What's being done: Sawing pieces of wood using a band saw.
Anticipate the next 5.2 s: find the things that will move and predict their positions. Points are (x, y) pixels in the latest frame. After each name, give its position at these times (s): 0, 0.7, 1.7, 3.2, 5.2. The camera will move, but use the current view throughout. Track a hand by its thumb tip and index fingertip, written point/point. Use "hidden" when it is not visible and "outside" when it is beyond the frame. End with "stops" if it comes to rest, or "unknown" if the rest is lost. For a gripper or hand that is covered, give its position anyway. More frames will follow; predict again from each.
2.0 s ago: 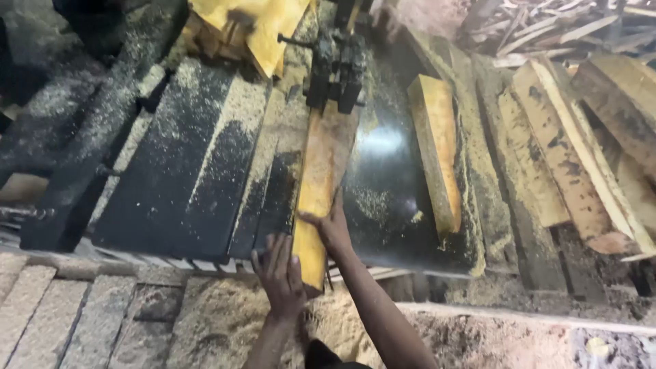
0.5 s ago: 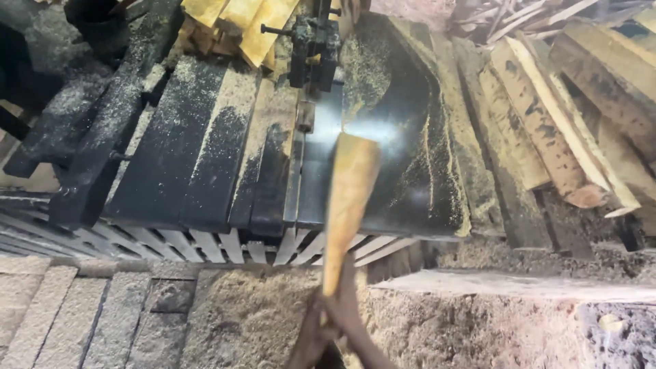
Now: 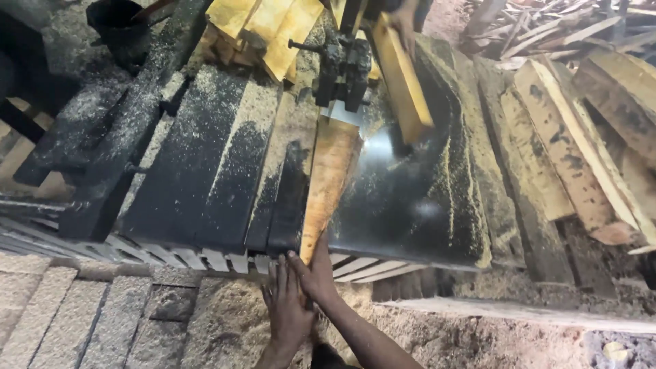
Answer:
yellow squared wood block: (402, 78) (402, 78) (397, 277) (339, 139) (390, 48)
tapered yellow-orange wood piece: (329, 187) (337, 143) hidden hidden hidden
left hand: (315, 288)/(288, 257) (312, 222)/(307, 196) (359, 343)/(338, 307) (311, 241)/(309, 226) (337, 321)/(330, 321)
right hand: (291, 253)/(322, 227) (319, 219)/(327, 204) (339, 318)/(378, 268) (333, 211)/(328, 201) (527, 224)/(543, 225)

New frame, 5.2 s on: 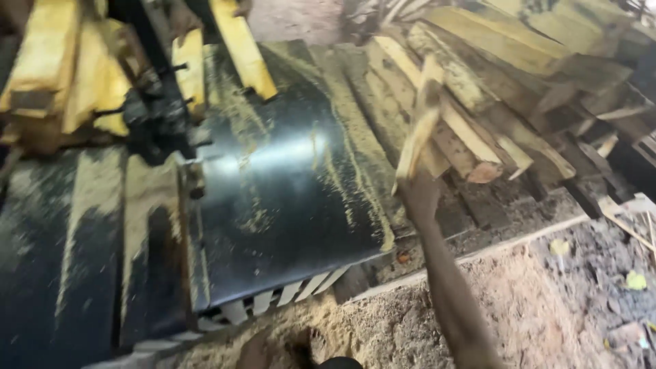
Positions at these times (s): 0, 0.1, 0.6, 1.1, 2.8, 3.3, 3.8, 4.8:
thin bark-edged wood strip: (420, 125) (399, 168) (254, 310) (158, 275) (162, 178) (158, 201) stops
long pale slab with reddish bark edge: (443, 118) (443, 118) (443, 118) (443, 118) (443, 118) (416, 105) (374, 137) (219, 363)
left hand: (287, 346)/(284, 349) (293, 338)/(291, 343) outside outside/(188, 348) (176, 241)/(171, 236) unknown
right hand: (397, 179)/(414, 172) (367, 239)/(386, 240) outside/(292, 340) (163, 315)/(187, 268) (179, 232)/(188, 213) (437, 158)/(458, 119) (350, 208)/(369, 174) outside

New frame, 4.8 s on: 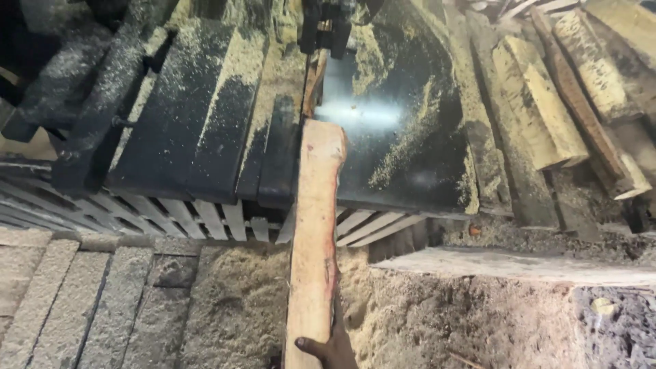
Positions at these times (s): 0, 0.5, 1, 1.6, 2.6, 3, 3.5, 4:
long pale slab with reddish bark edge: (317, 246) (312, 187) (325, 163) (323, 128) (324, 107) (327, 77) (334, 99) hidden
right hand: (300, 342)/(333, 288) (295, 265)/(329, 229) (330, 211)/(346, 196) (324, 173)/(340, 150) (337, 141)/(344, 132) (341, 97)/(346, 94) (363, 169)/(371, 159) (377, 200)/(395, 188)

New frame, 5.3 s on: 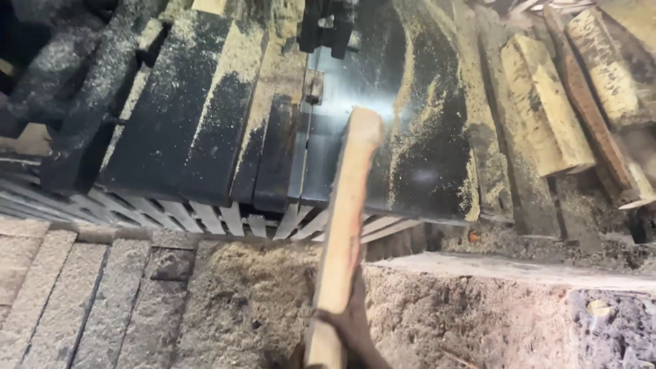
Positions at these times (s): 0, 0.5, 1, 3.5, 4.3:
long pale slab with reddish bark edge: (345, 236) (307, 188) (317, 161) (440, 104) (440, 104)
narrow reddish-brown knotted slab: (587, 105) (587, 105) (587, 105) (591, 128) (440, 223)
right hand: (313, 306)/(360, 252) (280, 276)/(324, 228) (291, 205)/(331, 176) (576, 174)/(581, 174) (360, 302)/(375, 293)

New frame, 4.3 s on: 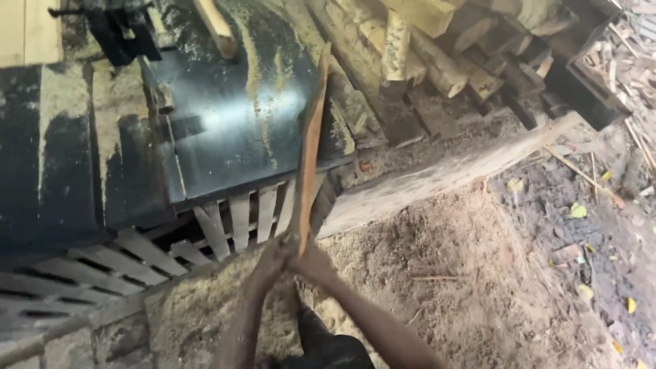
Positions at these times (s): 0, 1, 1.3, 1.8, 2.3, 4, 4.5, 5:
long pale slab with reddish bark edge: (215, 26) (215, 26) (215, 26) (215, 26) (215, 26) (191, 221) (176, 170) (175, 152)
narrow reddish-brown knotted slab: (311, 152) (151, 228) (138, 172) (134, 141) (124, 104) hidden hidden hidden
left hand: (295, 244)/(287, 232) (223, 354)/(213, 325) (216, 311)/(211, 288) (193, 247)/(188, 233) (204, 253)/(174, 230) unknown
right hand: (286, 258)/(300, 246) (145, 255)/(174, 218) (143, 212)/(167, 184) (151, 156)/(177, 139) (168, 213)/(188, 189) (179, 308)/(209, 238) (155, 240)/(184, 186) (137, 177)/(165, 142)

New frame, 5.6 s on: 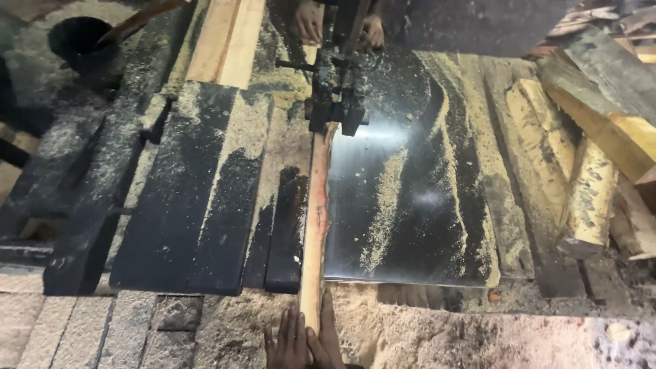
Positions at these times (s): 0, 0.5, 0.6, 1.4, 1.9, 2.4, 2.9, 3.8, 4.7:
long pale slab with reddish bark edge: (318, 210) (325, 192) (326, 186) (300, 170) hidden hidden hidden hidden hidden
short speckled yellow half-log: (589, 197) (589, 197) (589, 197) (594, 225) (438, 271) (355, 312) (332, 253) (332, 226) (335, 188)
left hand: (306, 333)/(298, 313) (324, 295)/(316, 259) (322, 287)/(317, 247) (293, 260)/(271, 222) (318, 253)/(299, 222) outside/(330, 366) (320, 353)/(305, 314) (322, 334)/(312, 293) (329, 257)/(321, 219)
right hand: (309, 327)/(328, 291) (325, 272)/(334, 245) (325, 254)/(335, 230) (576, 253)/(584, 254) (413, 329)/(402, 311) outside/(369, 360) (310, 354)/(345, 288) (316, 310)/(347, 266) (336, 222)/(351, 201)

